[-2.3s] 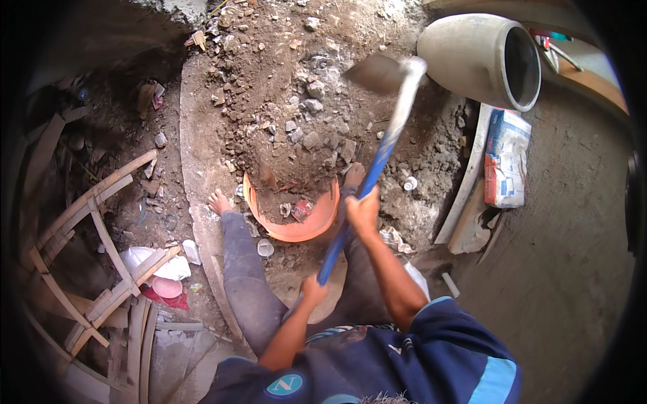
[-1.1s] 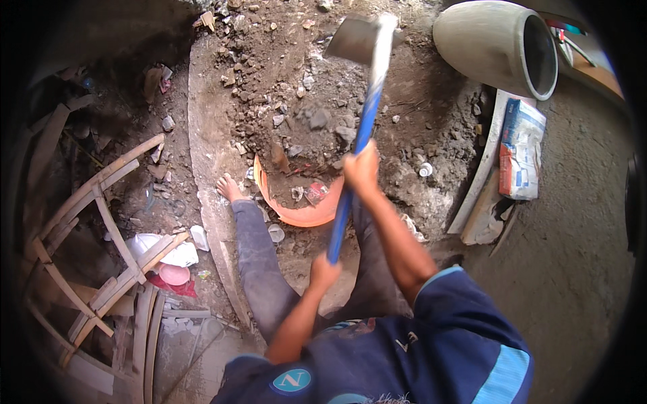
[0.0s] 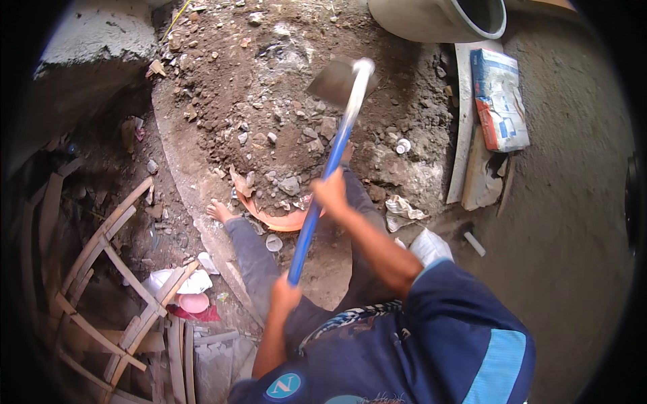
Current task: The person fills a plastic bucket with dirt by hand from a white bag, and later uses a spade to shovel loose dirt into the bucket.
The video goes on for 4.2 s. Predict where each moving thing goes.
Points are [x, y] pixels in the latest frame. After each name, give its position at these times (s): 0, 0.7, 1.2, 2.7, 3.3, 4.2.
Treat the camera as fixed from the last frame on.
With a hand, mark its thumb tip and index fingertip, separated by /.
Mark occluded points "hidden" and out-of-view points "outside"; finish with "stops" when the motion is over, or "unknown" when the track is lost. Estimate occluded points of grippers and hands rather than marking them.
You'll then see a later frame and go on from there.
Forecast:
blue-handled hoe: [337, 154] [334, 135] [286, 197] [279, 212] [376, 150] [341, 161]
left hand: [297, 283]/[295, 276] [305, 247]/[303, 244] [266, 327]/[263, 323] [266, 332]/[266, 328] [316, 241]/[317, 234] [304, 246]/[305, 237]
right hand: [318, 181]/[330, 171] [328, 143]/[335, 142] [272, 223]/[286, 213] [270, 233]/[283, 224] [363, 154]/[370, 153] [338, 147]/[350, 146]

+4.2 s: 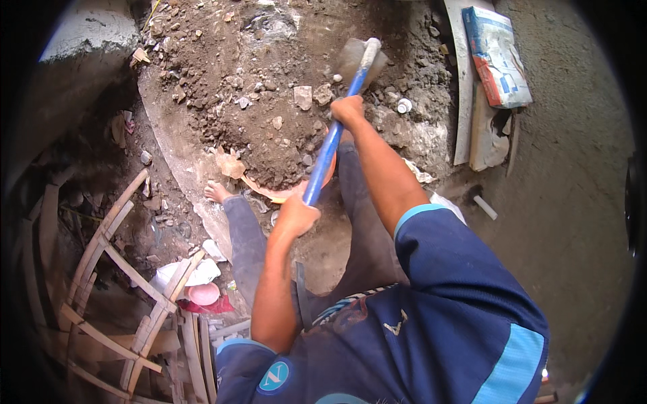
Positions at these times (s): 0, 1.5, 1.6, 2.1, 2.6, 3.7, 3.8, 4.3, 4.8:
blue-handled hoe: [341, 117] [312, 124] [295, 123] [282, 175] [294, 65] [300, 15] [264, 34] [290, 148] [266, 38]
left hand: [311, 211]/[311, 201] [241, 204]/[244, 197] [235, 218]/[236, 210] [287, 318]/[282, 311] [282, 220]/[276, 212] [273, 152]/[271, 146] [269, 161]/[267, 157] [326, 269]/[323, 267] [270, 158]/[269, 155]
right hand: [336, 106]/[349, 104] [307, 116]/[308, 119] [289, 117]/[294, 120] [271, 210]/[283, 199] [272, 106]/[285, 91] [266, 41]/[284, 30] [251, 55]/[264, 44] [292, 178]/[300, 159] [255, 50]/[270, 40]

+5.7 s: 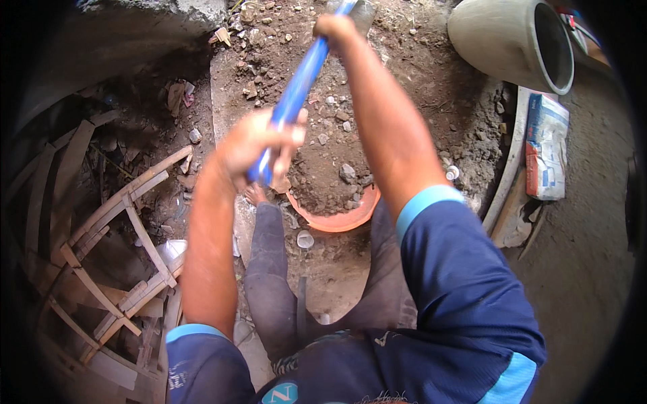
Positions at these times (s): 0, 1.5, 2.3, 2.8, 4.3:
blue-handled hoe: [315, 59] [367, 172] [355, 186] [307, 158] [324, 250]
left hand: [308, 139]/[307, 129] [346, 299]/[342, 293] [325, 308]/[320, 301] [295, 272]/[294, 269] [289, 360]/[286, 351]
right hand: [319, 32]/[325, 36] [354, 204]/[364, 192] [337, 216]/[349, 201] [303, 157]/[311, 153] [302, 281]/[315, 273]

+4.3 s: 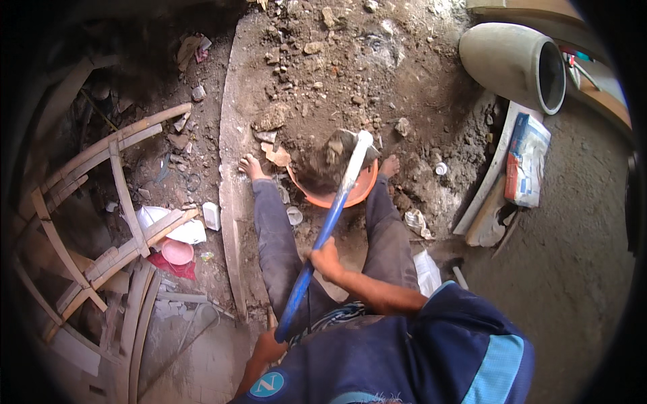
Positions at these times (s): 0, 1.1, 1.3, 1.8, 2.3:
blue-handled hoe: [332, 217] [376, 149] [375, 97] [318, 158] [345, 115]
left hand: [285, 338]/[281, 328] [304, 263]/[303, 254] [287, 181]/[290, 173] [276, 280]/[272, 276] [318, 226]/[315, 222]
right hand: [307, 248]/[320, 241] [356, 161]/[366, 158] [369, 88]/[372, 90] [301, 177]/[312, 173] [335, 120]/[342, 118]

